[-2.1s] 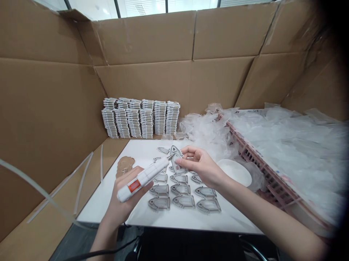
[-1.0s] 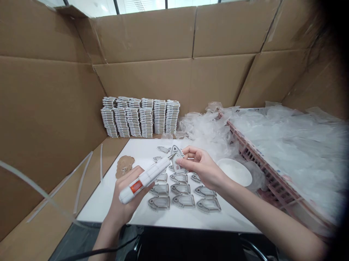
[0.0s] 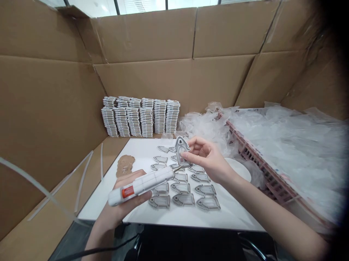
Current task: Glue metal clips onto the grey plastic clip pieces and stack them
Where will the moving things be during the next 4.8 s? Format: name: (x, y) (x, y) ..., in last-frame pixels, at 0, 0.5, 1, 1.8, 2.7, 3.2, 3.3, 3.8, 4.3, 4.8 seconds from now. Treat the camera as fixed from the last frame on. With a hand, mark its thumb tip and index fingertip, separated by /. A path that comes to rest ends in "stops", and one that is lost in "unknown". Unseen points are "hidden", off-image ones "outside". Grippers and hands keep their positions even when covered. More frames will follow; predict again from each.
white hot glue gun: (142, 186) (146, 184) (147, 183) (147, 181) (124, 187) (118, 182) (119, 183) (111, 184) (111, 186) (112, 187)
grey fish-shaped clip piece: (182, 151) (182, 152) (183, 153) (183, 152) (182, 142) (190, 151) (191, 151) hidden hidden hidden
left hand: (150, 190)/(145, 194) (154, 187)/(149, 191) (155, 187)/(152, 188) (156, 185)/(152, 189) (131, 193)/(132, 192) (122, 188)/(120, 197) (122, 190)/(124, 192) (114, 191)/(117, 191) (113, 192)/(113, 194) (114, 192)/(112, 192)
right hand: (183, 154)/(187, 149) (183, 155)/(187, 149) (184, 156)/(187, 150) (183, 155)/(187, 150) (182, 144)/(181, 141) (193, 151)/(190, 150) (193, 151)/(190, 150) (177, 156)/(176, 149) (177, 154)/(176, 149) (174, 150)/(173, 146)

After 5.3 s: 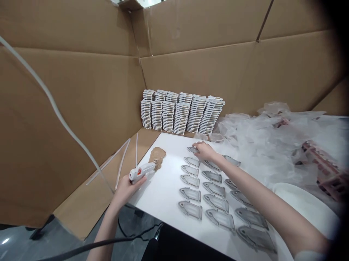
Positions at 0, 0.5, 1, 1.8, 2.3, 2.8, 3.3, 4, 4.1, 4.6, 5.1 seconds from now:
stack of grey fish-shaped clips: (190, 210) (190, 210) (190, 210) (190, 210) (190, 210) (190, 210) (190, 208) (221, 216) (222, 216) (219, 215) (258, 229)
left hand: (146, 178)/(143, 179) (145, 178)/(142, 175) (143, 178)/(140, 175) (139, 177)/(135, 178) (138, 182)/(133, 176) (114, 191)/(109, 186) (170, 188)/(169, 180) (166, 185)/(166, 178) stops
right hand: (196, 154)/(193, 147) (197, 153)/(192, 147) (195, 155)/(191, 148) (194, 155)/(191, 149) (195, 156)/(193, 149) (200, 157)/(197, 150) (194, 218)/(190, 205) (230, 225)/(228, 216) (229, 226)/(227, 216) (225, 224)/(220, 211) (269, 242)/(262, 225)

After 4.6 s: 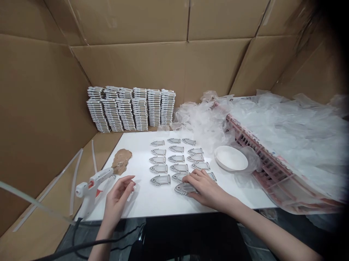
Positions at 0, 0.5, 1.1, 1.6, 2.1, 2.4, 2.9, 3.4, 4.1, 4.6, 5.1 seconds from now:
stack of grey fish-shaped clips: (185, 189) (209, 186) (212, 188) (210, 189) (202, 184) (172, 168) (150, 160) (146, 151) (143, 150) (131, 150) (131, 151)
left hand: (133, 184)/(133, 178) (133, 184)/(134, 178) (134, 183)/(133, 178) (132, 184)/(133, 179) (138, 180)/(140, 176) (152, 169)/(156, 157) (154, 154)/(150, 147) (143, 148)/(139, 141) (144, 151)/(144, 144) (134, 146)/(134, 147) (133, 147)/(134, 148)
right hand: (189, 193)/(183, 186) (214, 190)/(210, 181) (217, 193)/(211, 184) (214, 192)/(206, 183) (206, 188)/(199, 180) (177, 172)/(169, 163) (158, 159)/(149, 153) (151, 153)/(144, 143) (146, 152)/(144, 139) (145, 138)/(144, 132) (174, 130)/(171, 127)

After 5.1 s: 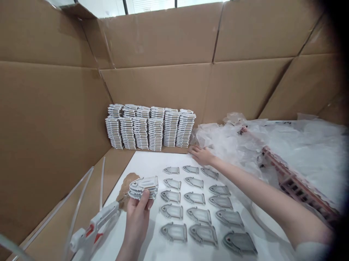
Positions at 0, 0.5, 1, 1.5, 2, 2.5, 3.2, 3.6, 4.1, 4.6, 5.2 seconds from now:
stack of grey fish-shaped clips: (143, 187) (143, 188) (144, 189) (145, 188) (144, 188) (146, 191) (151, 192) (153, 193) (152, 191) (169, 148) (169, 148)
pile of clear plastic bags: (224, 145) (223, 142) (223, 141) (232, 137) (230, 138) (228, 143) stops
left hand: (147, 188)/(147, 186) (147, 188)/(146, 184) (149, 189)/(147, 187) (149, 187)/(147, 181) (149, 189)/(148, 185) (151, 191)/(150, 188) (156, 196)/(154, 187) (159, 198)/(155, 182) (157, 195)/(150, 175) (156, 192)/(162, 186) (167, 204)/(173, 211)
right hand: (193, 156)/(188, 151) (199, 154)/(197, 148) (187, 158)/(184, 147) (221, 149)/(216, 145) (207, 153)/(206, 147) (188, 159)/(187, 158) (159, 207)/(151, 187) (164, 199)/(152, 187) (162, 195)/(148, 185) (174, 153)/(169, 146) (175, 150)/(172, 147)

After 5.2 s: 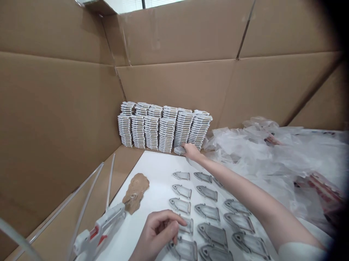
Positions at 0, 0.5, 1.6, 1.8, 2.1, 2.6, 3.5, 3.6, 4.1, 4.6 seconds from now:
left hand: (179, 219)/(185, 227) (183, 228)/(189, 233) (183, 231)/(190, 236) (183, 231)/(190, 236) (184, 233)/(190, 239) (183, 234)/(190, 239) (185, 235)/(192, 240) (186, 234)/(192, 239) (183, 228)/(189, 233) (167, 256)/(173, 254)
right hand: (186, 153)/(183, 149) (185, 154)/(185, 147) (183, 155)/(185, 146) (183, 155)/(184, 147) (184, 155)/(185, 148) (180, 152)/(181, 152) (180, 159)/(181, 158) (180, 157)/(180, 158) (192, 167)/(192, 169) outside

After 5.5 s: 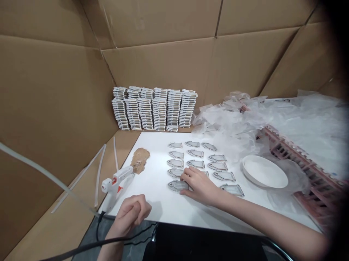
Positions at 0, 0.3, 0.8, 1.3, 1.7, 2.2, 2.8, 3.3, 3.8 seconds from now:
stack of grey fish-shaped clips: (178, 186) (187, 183) (202, 186) (204, 184) (218, 179) (232, 188) (230, 187) (236, 174) (244, 155)
left hand: (139, 203)/(136, 221) (136, 199)/(135, 218) (142, 198)/(140, 215) (146, 194)/(146, 212) (148, 193)/(147, 210) (154, 189)/(152, 206) (151, 190)/(150, 207) (154, 188)/(153, 203) (186, 172)/(185, 156)
right hand: (181, 193)/(182, 184) (191, 188)/(192, 181) (207, 190)/(206, 183) (209, 189)/(208, 182) (220, 185)/(219, 179) (237, 191)/(234, 185) (236, 191)/(228, 184) unknown

